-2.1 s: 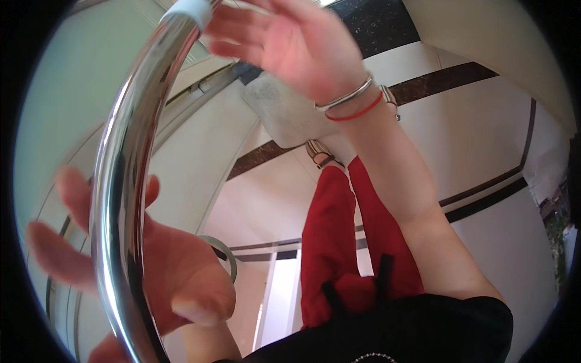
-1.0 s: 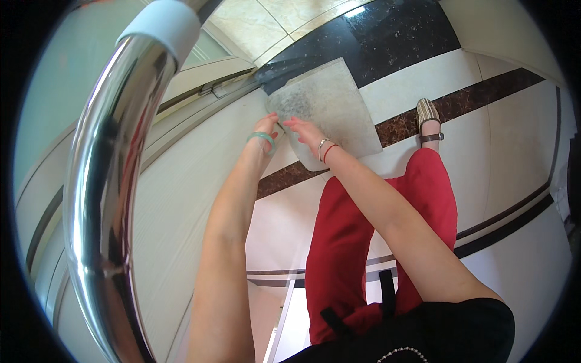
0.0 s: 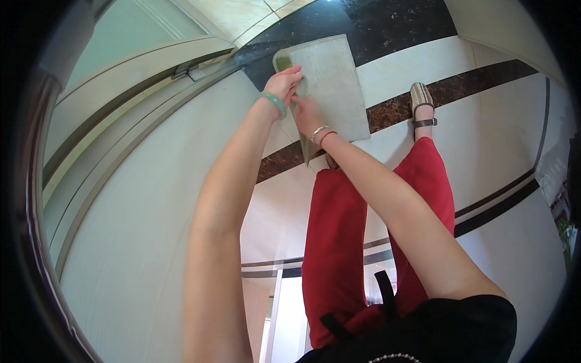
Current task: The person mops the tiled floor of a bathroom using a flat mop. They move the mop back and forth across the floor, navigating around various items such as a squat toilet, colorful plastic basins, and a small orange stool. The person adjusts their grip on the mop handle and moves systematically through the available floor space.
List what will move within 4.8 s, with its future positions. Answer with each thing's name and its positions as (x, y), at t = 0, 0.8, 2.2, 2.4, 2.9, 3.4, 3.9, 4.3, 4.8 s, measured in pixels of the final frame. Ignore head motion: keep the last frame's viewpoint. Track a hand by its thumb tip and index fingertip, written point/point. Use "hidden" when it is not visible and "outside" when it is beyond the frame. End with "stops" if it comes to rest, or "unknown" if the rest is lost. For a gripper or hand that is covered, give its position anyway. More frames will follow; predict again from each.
flat mop with steel handle: (32, 136) (32, 136) (32, 136) (32, 136) (32, 136) (32, 136) (32, 136) (173, 67) (205, 10)
rose-patterned floor mat: (325, 91) (368, 56) (355, 46) (356, 48) (358, 51) (364, 50) stops
left hand: (300, 73)/(299, 65) (279, 59)/(266, 39) (316, 88)/(331, 61) (318, 84)/(332, 54) (315, 86)/(330, 55) (328, 81)/(341, 51) (310, 42)/(279, 29) outside unknown
right hand: (298, 106)/(293, 99) (449, 26)/(440, 11) (340, 81)/(347, 64) (362, 98)/(362, 86) (332, 91)/(317, 80) (336, 90)/(323, 78) (397, 9)/(377, 10) outside unknown

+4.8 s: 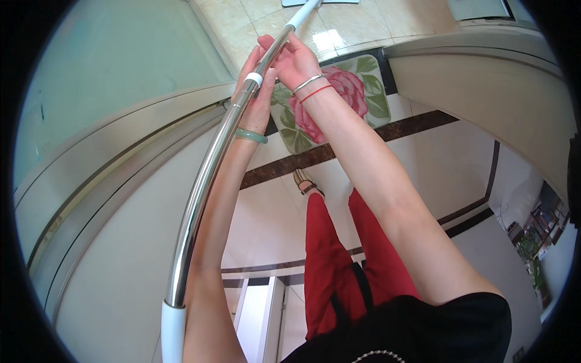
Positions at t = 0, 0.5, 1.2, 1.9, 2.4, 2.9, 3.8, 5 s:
flat mop with steel handle: (250, 88) (275, 99) (273, 94) (318, 75) outside (292, 59) outside hidden
left hand: (273, 72)/(254, 50) (283, 86)/(277, 73) (280, 98)/(265, 79) (299, 224)/(314, 250) outside (240, 179)/(253, 272) unknown
right hand: (290, 34)/(270, 39) (290, 46)/(285, 48) (287, 50)/(282, 52) (310, 50)/(307, 58) outside (296, 48)/(293, 58) (274, 16)/(275, 18) outside

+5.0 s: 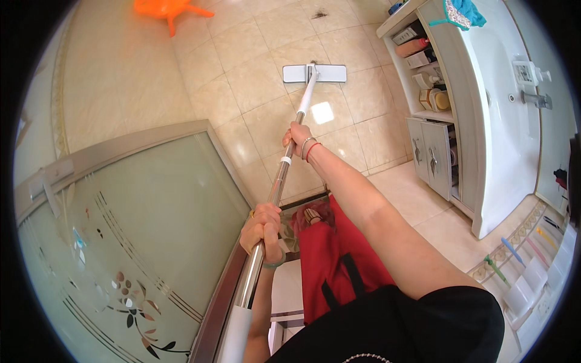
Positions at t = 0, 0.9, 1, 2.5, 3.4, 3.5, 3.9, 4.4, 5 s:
flat mop with steel handle: (286, 161) (297, 98) (296, 103) (303, 78) (342, 54) (324, 32) outside outside outside
left hand: (269, 221)/(270, 238) (286, 138)/(282, 158) (286, 144)/(281, 166) (230, 27)/(229, 56) (321, 11)/(305, 11) outside outside outside outside
right hand: (291, 124)/(289, 130) (299, 75)/(297, 78) (299, 79)/(296, 83) (316, 84)/(313, 89) (342, 80)/(345, 80) (328, 60)/(330, 59) (268, 7)/(271, 2) (260, 0)/outside outside

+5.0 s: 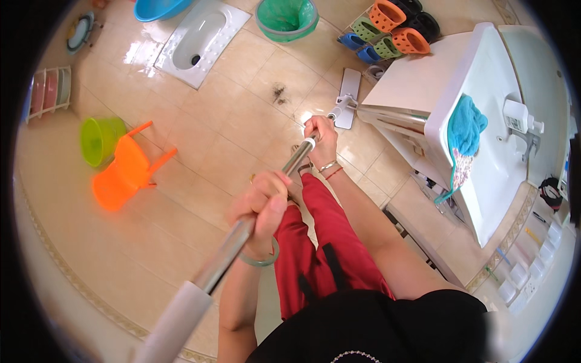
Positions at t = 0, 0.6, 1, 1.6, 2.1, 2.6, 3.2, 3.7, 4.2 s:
flat mop with steel handle: (308, 145) (302, 66) (290, 45) (268, 105) (250, 216) (305, 210) (268, 164) (281, 167) (301, 173)
left hand: (281, 201)/(268, 220) (260, 49)/(233, 76) (237, 28)/(215, 57) (210, 155)/(217, 180) (210, 282)/(219, 294) (268, 266)/(270, 278) (202, 225)/(207, 247) (221, 218)/(221, 242) (260, 203)/(251, 219)
right hand: (307, 130)/(311, 131) (296, 71)/(303, 73) (285, 53)/(288, 52) (268, 101)/(271, 100) (256, 193)/(257, 193) (307, 193)/(311, 193) (265, 153)/(269, 152) (279, 161)/(282, 160) (302, 165)/(305, 166)

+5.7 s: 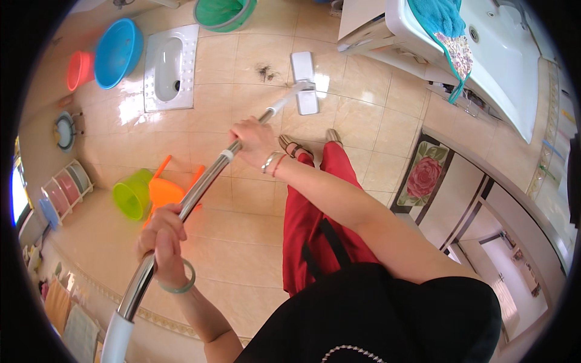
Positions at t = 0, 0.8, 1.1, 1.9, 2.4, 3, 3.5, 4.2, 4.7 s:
flat mop with steel handle: (227, 155) (392, 138) (401, 142) (390, 199) (363, 221) (347, 190) (301, 179) (282, 167) (159, 155)
left hand: (167, 228)/(168, 249) (386, 161)/(376, 176) (394, 159)/(387, 173) (381, 217)/(376, 229) (361, 226)/(354, 234) (364, 211)/(350, 220) (306, 284)/(281, 288) (237, 202)/(226, 212) (109, 212)/(112, 226)
right hand: (238, 143)/(239, 142) (381, 132)/(381, 129) (391, 133)/(391, 133) (380, 187)/(381, 189) (354, 212)/(355, 214) (322, 171)/(327, 174) (278, 146)/(277, 146) (291, 154)/(290, 155) (184, 140)/(185, 138)

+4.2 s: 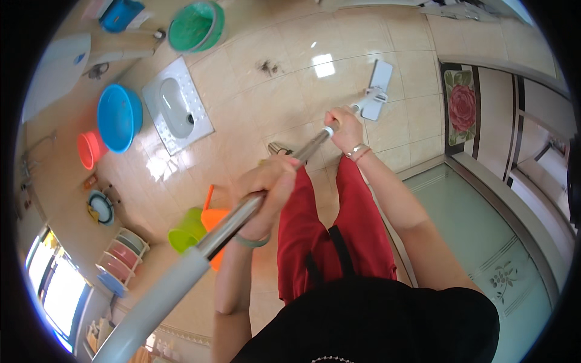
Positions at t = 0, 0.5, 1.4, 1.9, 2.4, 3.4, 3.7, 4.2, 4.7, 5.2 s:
flat mop with steel handle: (326, 132) (189, 173) (190, 157) (164, 65) (185, 113) (120, 171) (121, 157) (115, 160) (111, 128) (121, 129)
trash bin with green liner: (197, 27) (197, 27) (197, 27) (197, 27) (197, 27) (197, 27) (191, 23) (174, 21) stops
left hand: (287, 180)/(279, 196) (150, 248)/(158, 263) (139, 234)/(150, 249) (105, 128)/(112, 144) (128, 183)/(136, 201) (99, 233)/(108, 240) (100, 216)/(106, 225) (93, 222)/(100, 228) (86, 191)/(93, 191) (97, 183)/(102, 188)
right hand: (329, 123)/(329, 124) (213, 153)/(213, 151) (220, 142)/(219, 138) (195, 62)/(197, 60) (215, 105)/(217, 104) (145, 154)/(146, 153) (147, 139)/(147, 137) (140, 141)/(142, 140) (137, 113)/(139, 108) (145, 114)/(143, 113)

